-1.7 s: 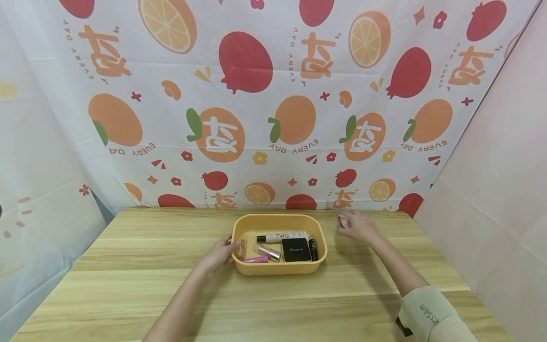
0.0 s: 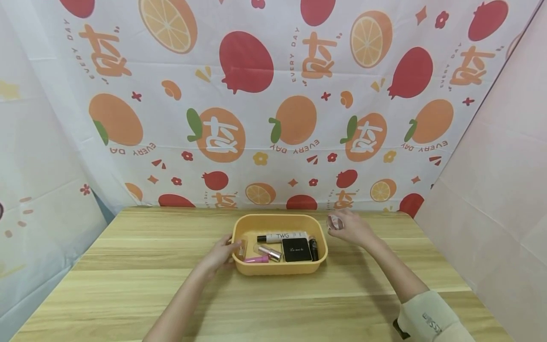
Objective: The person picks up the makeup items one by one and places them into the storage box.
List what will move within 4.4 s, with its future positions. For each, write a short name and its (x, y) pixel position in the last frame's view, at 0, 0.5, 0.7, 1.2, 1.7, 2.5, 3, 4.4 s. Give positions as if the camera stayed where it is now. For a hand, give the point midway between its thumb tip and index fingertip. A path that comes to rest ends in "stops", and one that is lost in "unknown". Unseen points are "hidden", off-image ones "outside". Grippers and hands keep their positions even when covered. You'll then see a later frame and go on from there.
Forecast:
small clear pink makeup compact: (335, 221) (329, 222) (327, 222) (322, 224) (317, 226) (309, 229) (304, 231) (295, 246)
right hand: (315, 224) (309, 226) (306, 226) (299, 227) (296, 229) (288, 232) (282, 235) (274, 240)

